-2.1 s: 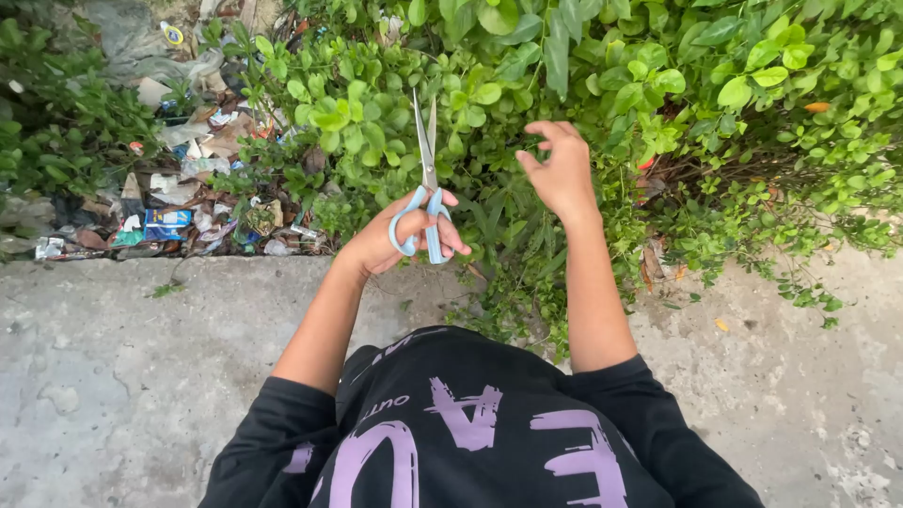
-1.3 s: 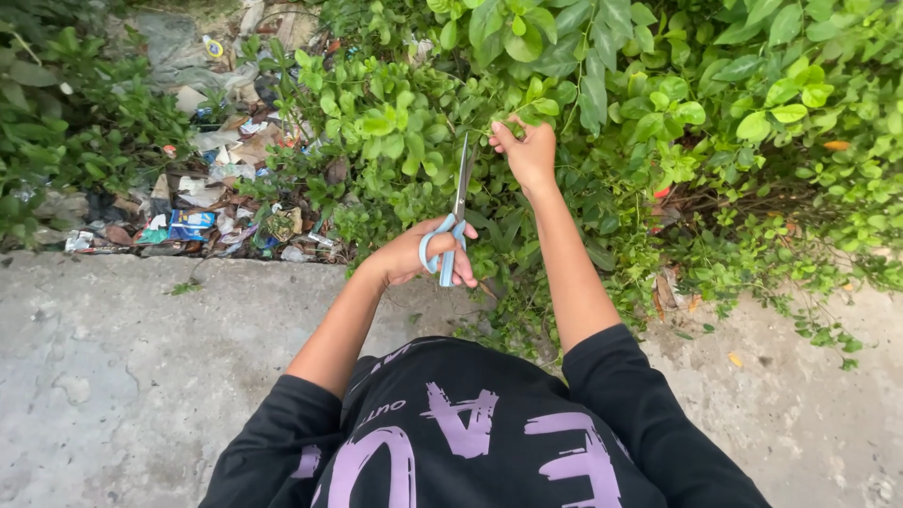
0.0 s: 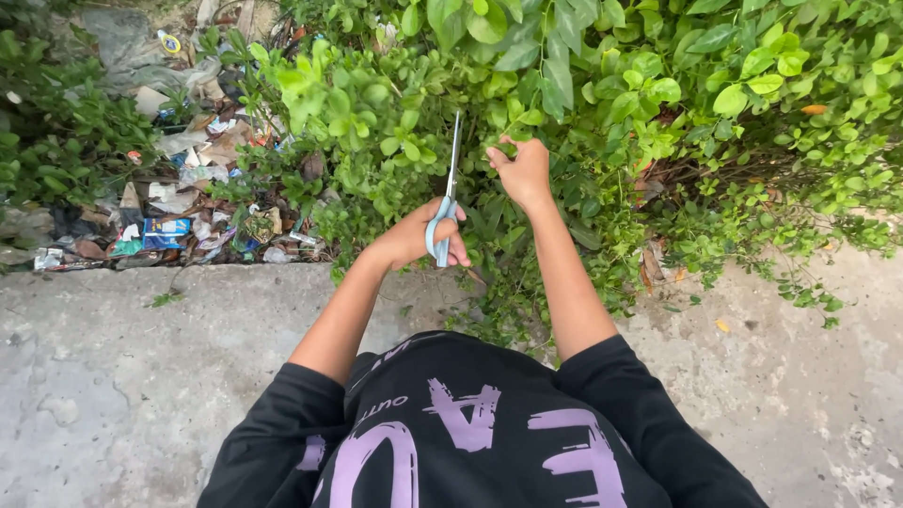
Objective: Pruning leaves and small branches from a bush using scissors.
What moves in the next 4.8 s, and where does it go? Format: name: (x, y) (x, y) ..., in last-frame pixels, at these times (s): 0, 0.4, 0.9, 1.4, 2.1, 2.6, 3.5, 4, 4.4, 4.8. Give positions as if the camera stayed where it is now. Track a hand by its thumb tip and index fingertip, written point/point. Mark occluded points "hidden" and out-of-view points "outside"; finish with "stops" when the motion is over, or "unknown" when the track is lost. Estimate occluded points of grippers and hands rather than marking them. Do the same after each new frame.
light blue scissors: (449, 195) (447, 201) (429, 198) (412, 197) (408, 195) (424, 206) (448, 185) (449, 193) (448, 197) (446, 200)
left hand: (458, 223)/(462, 220) (455, 229)/(462, 222) (442, 226)/(444, 221) (429, 211)/(425, 213) (422, 213)/(424, 209) (439, 220)/(439, 223) (458, 184)/(465, 191) (451, 189)/(460, 200) (459, 192)/(467, 213) (452, 193)/(460, 206)
right hand: (489, 152)/(498, 147) (495, 185)/(499, 164) (444, 123)/(422, 84) (417, 129)/(420, 121) (444, 153)/(447, 148) (448, 133)/(456, 115) (464, 111)/(455, 120) (471, 111)/(462, 123) (467, 123)/(460, 133) (472, 127)/(464, 135)

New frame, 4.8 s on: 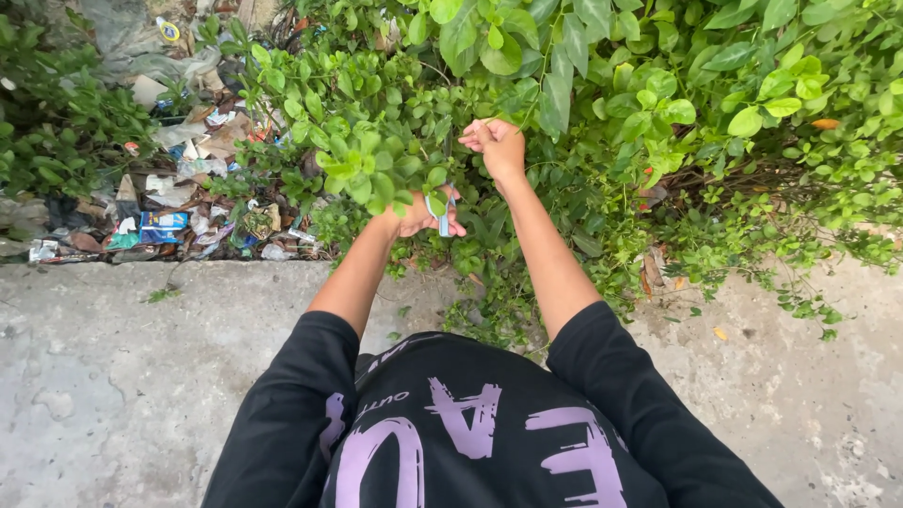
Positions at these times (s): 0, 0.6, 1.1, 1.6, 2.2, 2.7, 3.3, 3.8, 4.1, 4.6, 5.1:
light blue scissors: (446, 195) (449, 193) (455, 214) (408, 219) (459, 226) (541, 215) (532, 202) (530, 195) (522, 191) (479, 180) (458, 223)
bright green leaf cluster: hidden hidden hidden (440, 100) (552, 82) (613, 105) (609, 97) (589, 106) (613, 100) hidden hidden
left hand: (452, 188)/(460, 202) (459, 208)/(460, 212) (462, 248)/(460, 242) (403, 281)/(419, 251) (452, 258)/(474, 256) (537, 237)/(547, 246) (519, 223)/(543, 235) (523, 219)/(543, 223) (514, 221)/(531, 227) (477, 226)/(490, 222) (445, 265)/(460, 248)
right hand: (476, 121)/(467, 129) (483, 122)/(476, 132) (496, 202)/(503, 203) (447, 149)/(461, 111) (528, 99)/(530, 108) (590, 121)/(597, 117) (584, 113)/(595, 112) (565, 120)/(582, 124) (581, 113)/(588, 114) (562, 188)/(578, 166) (518, 154)/(523, 142)

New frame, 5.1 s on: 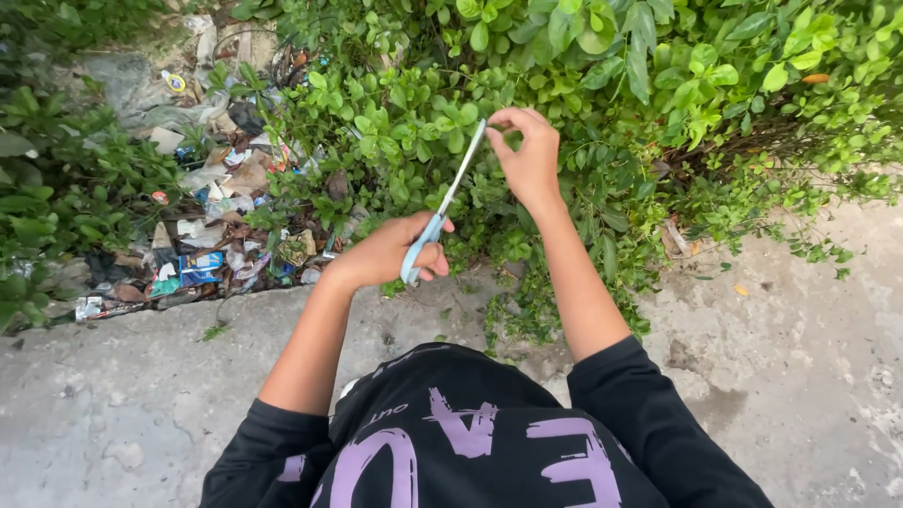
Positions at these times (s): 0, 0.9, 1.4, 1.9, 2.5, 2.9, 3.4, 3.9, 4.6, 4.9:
light blue scissors: (443, 209) (470, 184) (470, 184) (461, 165) (418, 148) (427, 162) (453, 166) (453, 164) (401, 170) (409, 199)
small green leaf cutting: hidden hidden hidden hidden hidden (511, 87) (527, 104) (537, 97) hidden hidden
left hand: (438, 251)/(449, 233) (466, 216)/(465, 210) (466, 216)/(467, 210) (466, 207)/(470, 191) (449, 191)/(431, 179) (428, 200)/(419, 175) (414, 207)/(424, 180) (425, 201)/(428, 187) (417, 206)/(391, 177) (412, 236)/(395, 210)
right hand: (488, 135)/(490, 122) (509, 138)/(526, 121) (514, 138)/(533, 127) (543, 161)/(555, 147) (451, 116)/(456, 99) (496, 91)/(495, 93) (508, 110)/(516, 106) (513, 109)/(521, 108) (552, 163)/(555, 159) (537, 214)/(537, 198)

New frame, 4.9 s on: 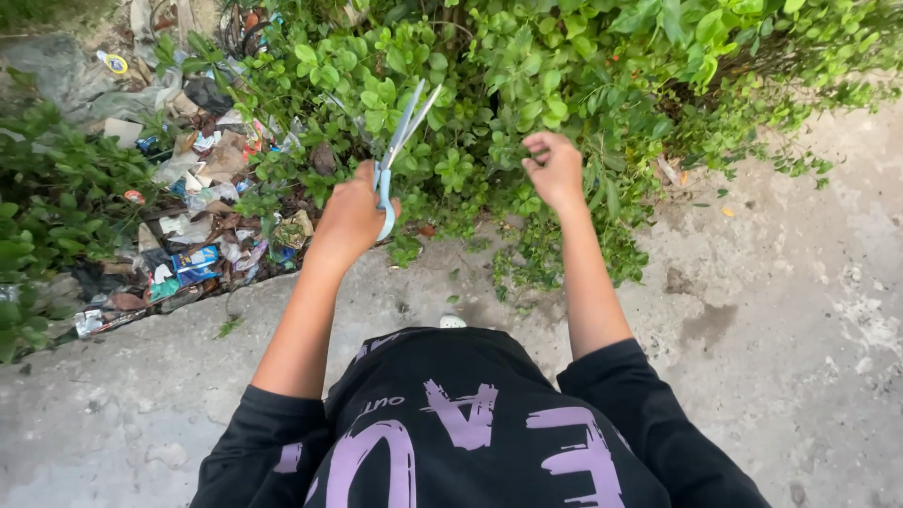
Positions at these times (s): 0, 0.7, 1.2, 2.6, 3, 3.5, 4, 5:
light blue scissors: (387, 162) (423, 182) (454, 171) (465, 141) (463, 135) (512, 147) (515, 145) (436, 146)
left hand: (395, 204)/(373, 176) (414, 216)/(405, 199) (435, 199)/(433, 187) (464, 180)/(454, 176) (482, 169)/(454, 173) (535, 190)/(504, 185) (532, 192)/(523, 155) (472, 207)/(433, 175)
right hand: (525, 164)/(524, 146) (531, 126)/(526, 126) (526, 118)/(531, 117) (542, 81)/(553, 70) (613, 112)/(638, 94) (656, 139)/(685, 114) (670, 114)/(691, 86) (579, 114)/(587, 88)

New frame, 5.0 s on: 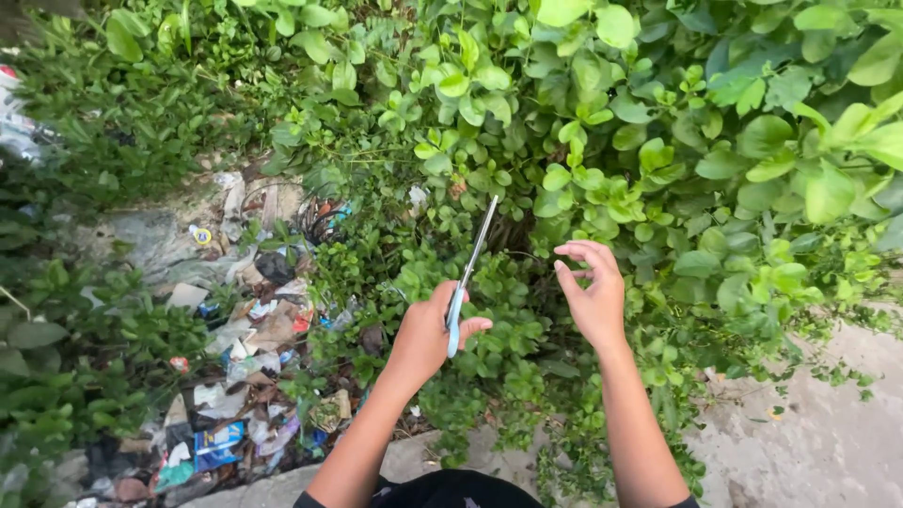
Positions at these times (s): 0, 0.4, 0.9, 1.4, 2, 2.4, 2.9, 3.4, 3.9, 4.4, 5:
light blue scissors: (463, 284) (401, 276) (377, 281) (363, 283) (388, 274) (423, 266) (433, 275) (448, 275) (451, 280) (455, 278) (458, 279)
twig with dry brown leaf: (459, 185) (459, 185) (459, 185) (459, 185) (437, 202) (459, 215) (470, 229) (477, 239) (479, 244) stops
left hand: (489, 323)/(462, 304) (417, 315)/(405, 288) (392, 318)/(378, 285) (372, 320)/(360, 290) (398, 301)/(384, 300) (434, 278)/(423, 286) (438, 287)/(425, 301) (446, 292)/(446, 300) (445, 296)/(452, 303) (448, 288)/(459, 300) (451, 290)/(465, 300)
right hand: (558, 265)/(559, 249) (518, 268)/(520, 256) (499, 282)/(506, 268) (451, 227)/(473, 214) (479, 207)/(477, 210) (510, 220)/(504, 231) (509, 237)/(497, 244) (512, 247)/(501, 253) (512, 252)/(501, 257) stops

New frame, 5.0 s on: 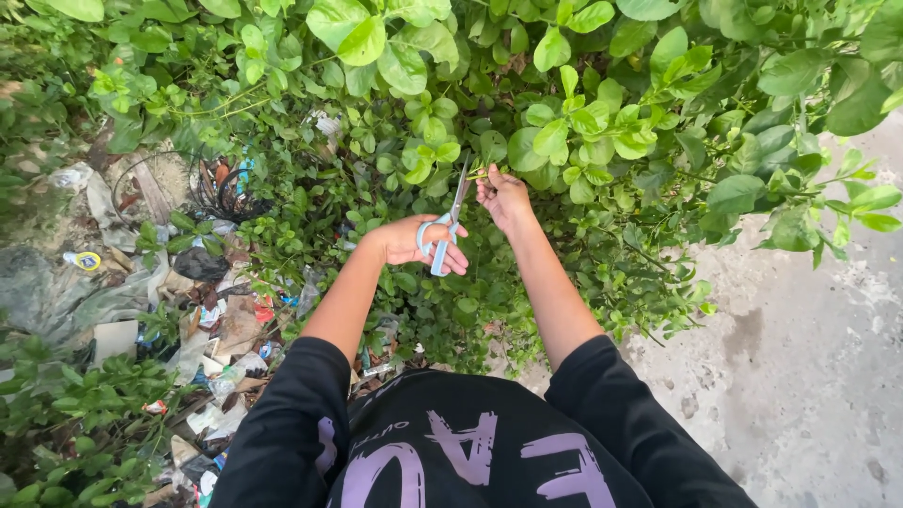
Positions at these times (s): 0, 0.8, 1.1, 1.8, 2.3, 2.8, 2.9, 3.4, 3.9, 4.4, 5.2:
light blue scissors: (453, 214) (446, 220) (434, 231) (408, 248) (397, 245) (389, 248) (395, 246) (440, 273) (460, 269) (465, 266) (447, 264)
twig with dry brown leaf: (477, 174) (480, 179) (507, 203) hidden hidden hidden hidden hidden hidden hidden hidden
left hand: (453, 231)/(466, 234) (443, 241)/(453, 242) (437, 249)/(446, 250) (425, 271)/(415, 261) (415, 266)/(405, 260) (405, 269)/(395, 263) (411, 268)/(401, 262) (438, 292)/(428, 295) (462, 284)/(447, 288) (459, 281)/(441, 281) (450, 277)/(436, 280)
right hand: (492, 164)/(482, 171) (496, 165)/(487, 175) (520, 188)/(509, 197) (570, 257)/(592, 245) (440, 249)/(438, 233) (437, 240)/(449, 229) (449, 238)/(454, 230) (500, 236)/(499, 227) (502, 254)/(505, 240) (502, 261)/(504, 245) (553, 250)/(551, 234)

